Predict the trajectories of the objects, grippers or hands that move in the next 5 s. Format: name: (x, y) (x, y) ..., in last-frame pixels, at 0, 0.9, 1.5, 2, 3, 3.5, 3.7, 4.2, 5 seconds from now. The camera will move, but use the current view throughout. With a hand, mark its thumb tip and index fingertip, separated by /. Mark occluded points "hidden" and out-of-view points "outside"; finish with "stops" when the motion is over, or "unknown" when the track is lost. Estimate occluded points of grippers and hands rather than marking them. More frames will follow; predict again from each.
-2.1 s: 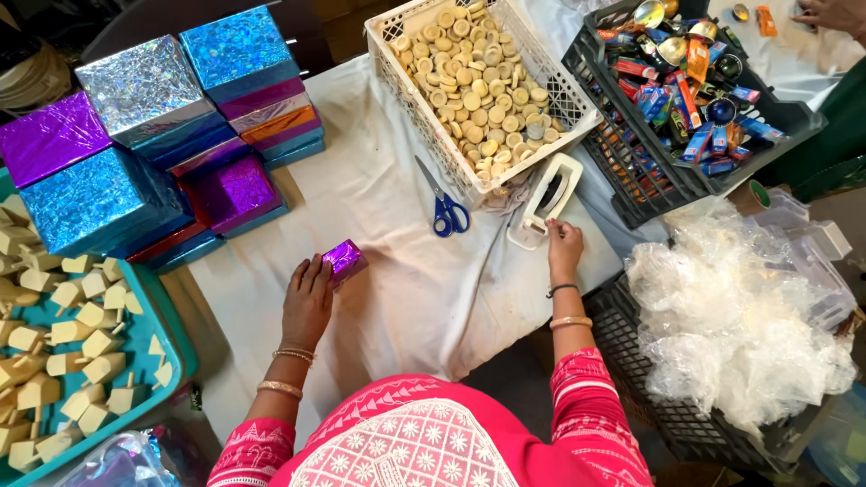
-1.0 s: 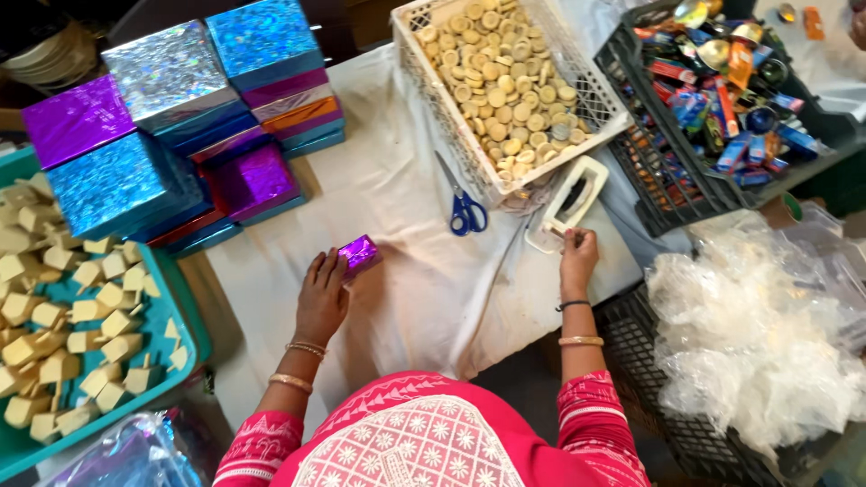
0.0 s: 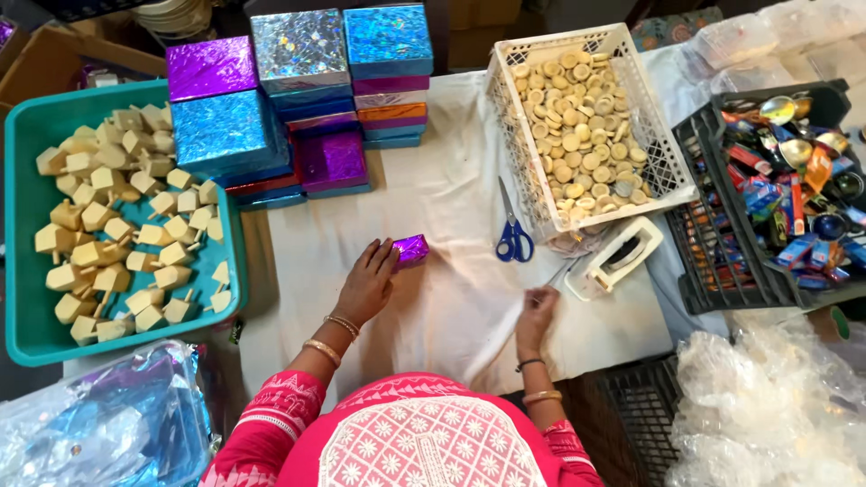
purple foil-wrapped box: (410, 250) (398, 252) (404, 251) (408, 252) (421, 284) (404, 214) (379, 167) (360, 76) (392, 23)
left hand: (386, 281)/(395, 248) (385, 283)/(394, 248) (387, 283)/(395, 249) (387, 285)/(395, 252) (358, 308)/(354, 287) (347, 320)/(340, 294) (350, 318)/(344, 294) (346, 316)/(341, 292) (349, 312)/(342, 288)
right hand: (529, 288)/(538, 286) (405, 245)/(412, 235) (408, 248)/(421, 235) (418, 255)/(427, 238) (446, 290)/(449, 286) (447, 210)/(438, 206) (427, 156)/(415, 151) (419, 60)/(410, 56) outside

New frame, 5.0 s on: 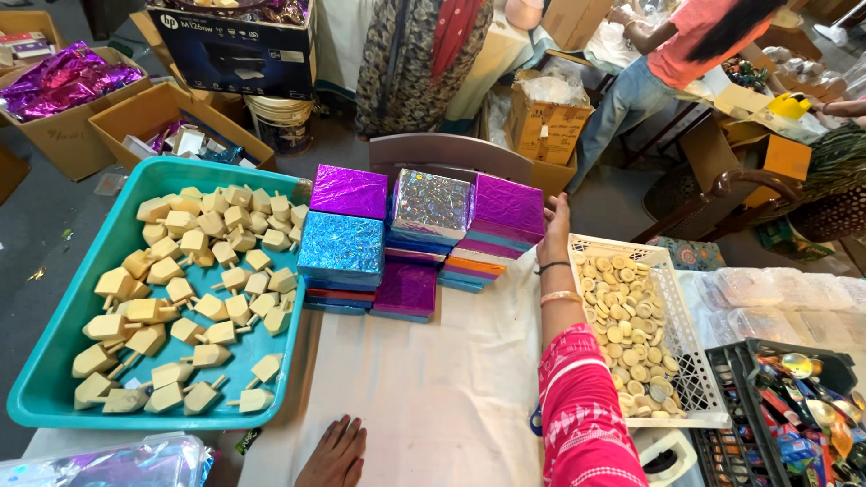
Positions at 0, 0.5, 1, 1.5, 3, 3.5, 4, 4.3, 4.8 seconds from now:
small white box base with gray interior: hidden hidden hidden hidden hidden hidden hidden outside (467, 482)
cream patterned box lid: hidden hidden hidden hidden hidden hidden hidden outside (478, 482)
right hand: (565, 196)/(551, 197) (542, 226)/(549, 214) (485, 345)/(492, 331) outside/(445, 473) unknown

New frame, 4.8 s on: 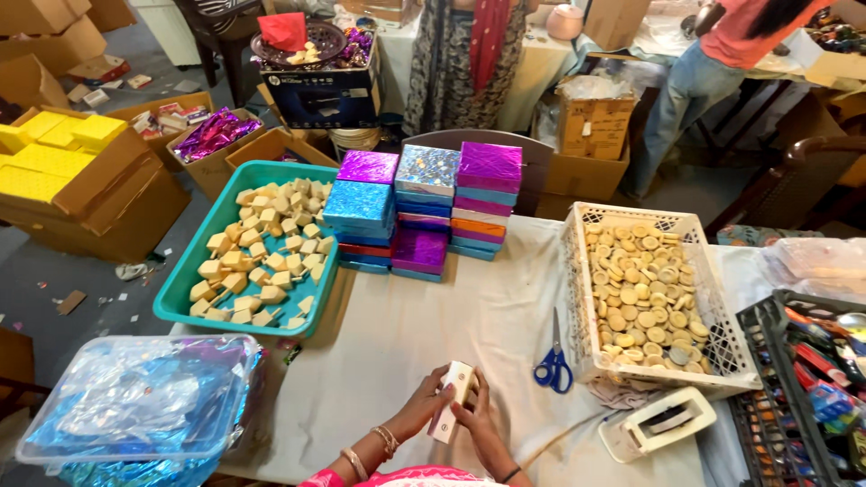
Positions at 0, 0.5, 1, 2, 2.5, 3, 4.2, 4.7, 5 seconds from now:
small white box base with gray interior: (445, 399) (449, 390) (441, 359) (438, 351) stops
cream patterned box lid: (456, 402) (481, 400) (498, 372) stops
wooden spinning top: hidden hidden hidden hidden hidden (268, 289) (443, 331) stops
left hand: (455, 391)/(448, 363) (440, 365)/(453, 372) (432, 362)/(419, 339) (263, 258)/(233, 232) (292, 269)/(269, 261) (283, 290)/(278, 284) (430, 339)/(445, 327) (444, 342)/(454, 330) (429, 316)/(428, 310)
right hand: (449, 406)/(476, 370) (488, 396)/(490, 375) (510, 377)/(524, 361) (488, 375)/(504, 355) (493, 377)/(509, 360) (492, 376)/(505, 358) (494, 389)/(505, 376) stops

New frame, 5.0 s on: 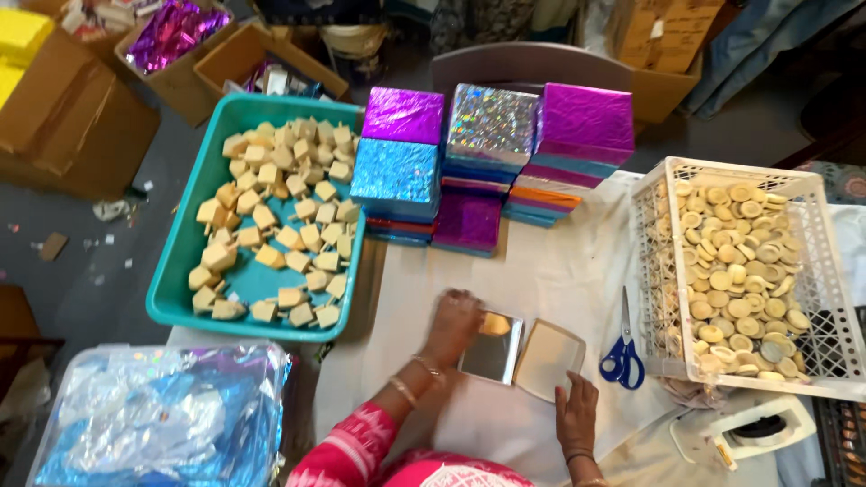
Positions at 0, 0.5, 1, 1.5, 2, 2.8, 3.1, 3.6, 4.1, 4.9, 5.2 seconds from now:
wooden spinning top: hidden hidden (324, 270) (358, 291) (498, 379) (501, 382) (498, 380) (498, 380) (498, 380) hidden hidden
stack of round wooden discs: hidden hidden hidden hidden hidden hidden hidden hidden (726, 329) (515, 393) (508, 389)
left hand: (482, 317)/(481, 311) (337, 266)/(315, 261) (337, 283)/(328, 274) (362, 293)/(343, 280) (487, 391)/(491, 372) (497, 377)/(505, 360) (487, 366)/(495, 349) (475, 389)/(490, 364) (490, 395)/(497, 361) (493, 370)/(522, 372) (474, 362)/(510, 364)
right hand: (557, 387)/(569, 370) (555, 387)/(567, 372) (551, 391)/(562, 375) (564, 397)/(572, 383) (572, 399)/(577, 385) (575, 399)/(580, 384) (580, 396)/(583, 382) (741, 341)/(753, 333) (713, 334)/(725, 328) (524, 381)/(532, 377) (513, 395)/(525, 377)

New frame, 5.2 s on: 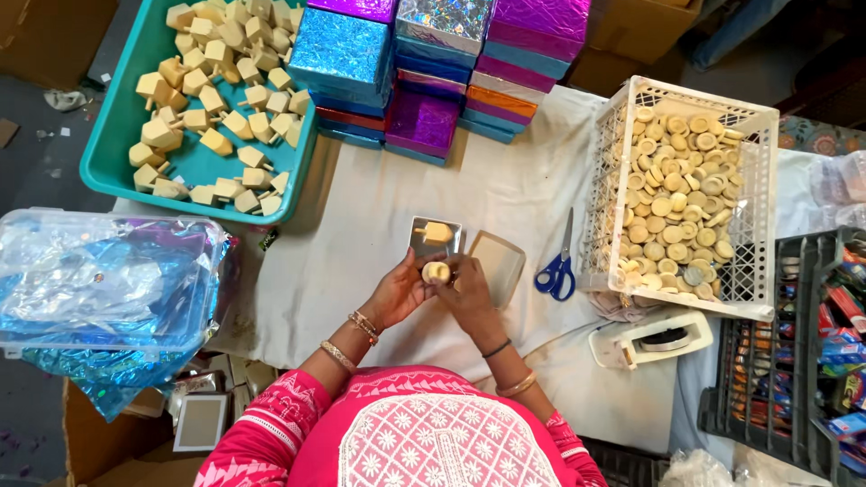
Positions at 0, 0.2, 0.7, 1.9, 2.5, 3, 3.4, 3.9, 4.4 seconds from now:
small white box base with gray interior: (436, 245) (436, 245) (434, 251) (436, 251) (439, 272) (434, 278) (434, 280) (433, 270) (428, 269)
cream patterned box lid: (497, 266) (497, 266) (497, 266) (493, 262) (448, 232) (437, 247) (436, 252) (433, 245) (428, 242)
stack of round wooden discs: (436, 273) (434, 274) (455, 263) (443, 253) hidden hidden hidden hidden hidden
left hand: (409, 249)/(444, 255) (410, 251)/(444, 257) (423, 293)/(426, 273) (418, 287)/(433, 272) (431, 259)/(418, 228) (422, 269)/(407, 242) (418, 274)/(411, 258) (420, 261)/(408, 243) (349, 377)/(348, 370)
right hand: (439, 278)/(452, 263) (428, 286)/(437, 259) (448, 270)/(460, 253) (458, 294)/(467, 278) (466, 269)/(466, 256) (457, 273)/(459, 279) (459, 271)/(459, 277) (458, 264)/(462, 260) (475, 262)/(476, 263)

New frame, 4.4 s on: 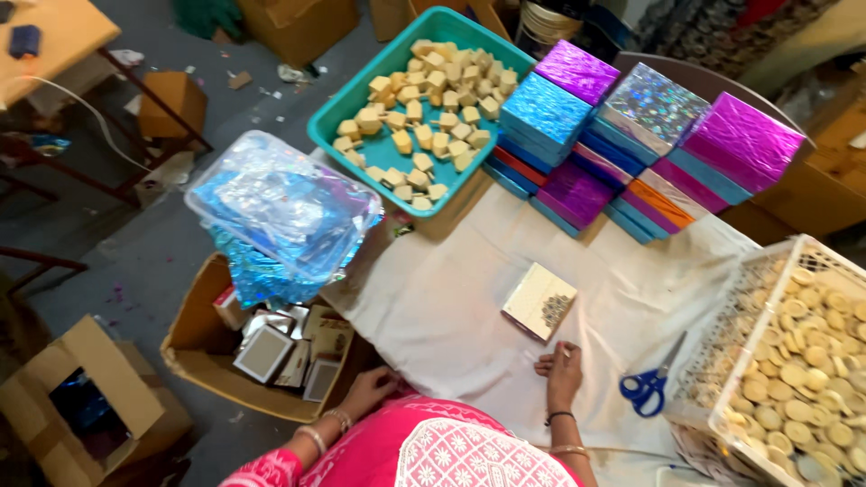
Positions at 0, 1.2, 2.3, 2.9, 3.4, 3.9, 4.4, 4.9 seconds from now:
clear plastic container lid: (281, 206) (281, 206) (284, 204) (257, 196) (256, 199) (262, 195) (268, 192) (270, 194)
silver foil sheet: (277, 196) (277, 196) (277, 196) (277, 196) (273, 211) (264, 220) (267, 226) (283, 220)
left hand: (398, 383)/(399, 377) (301, 326)/(303, 322) (285, 263)/(270, 250) (286, 246)/(273, 228) (312, 245)/(311, 241) (299, 253)/(299, 251) (310, 267)/(305, 263) (311, 272)/(313, 249)
right hand: (559, 341)/(557, 342) (510, 357)/(528, 337) (332, 289)/(328, 271) (328, 259)/(325, 247) (330, 260)/(327, 248) (337, 265)/(325, 263) (334, 277)/(306, 253) (325, 270)/(322, 266)

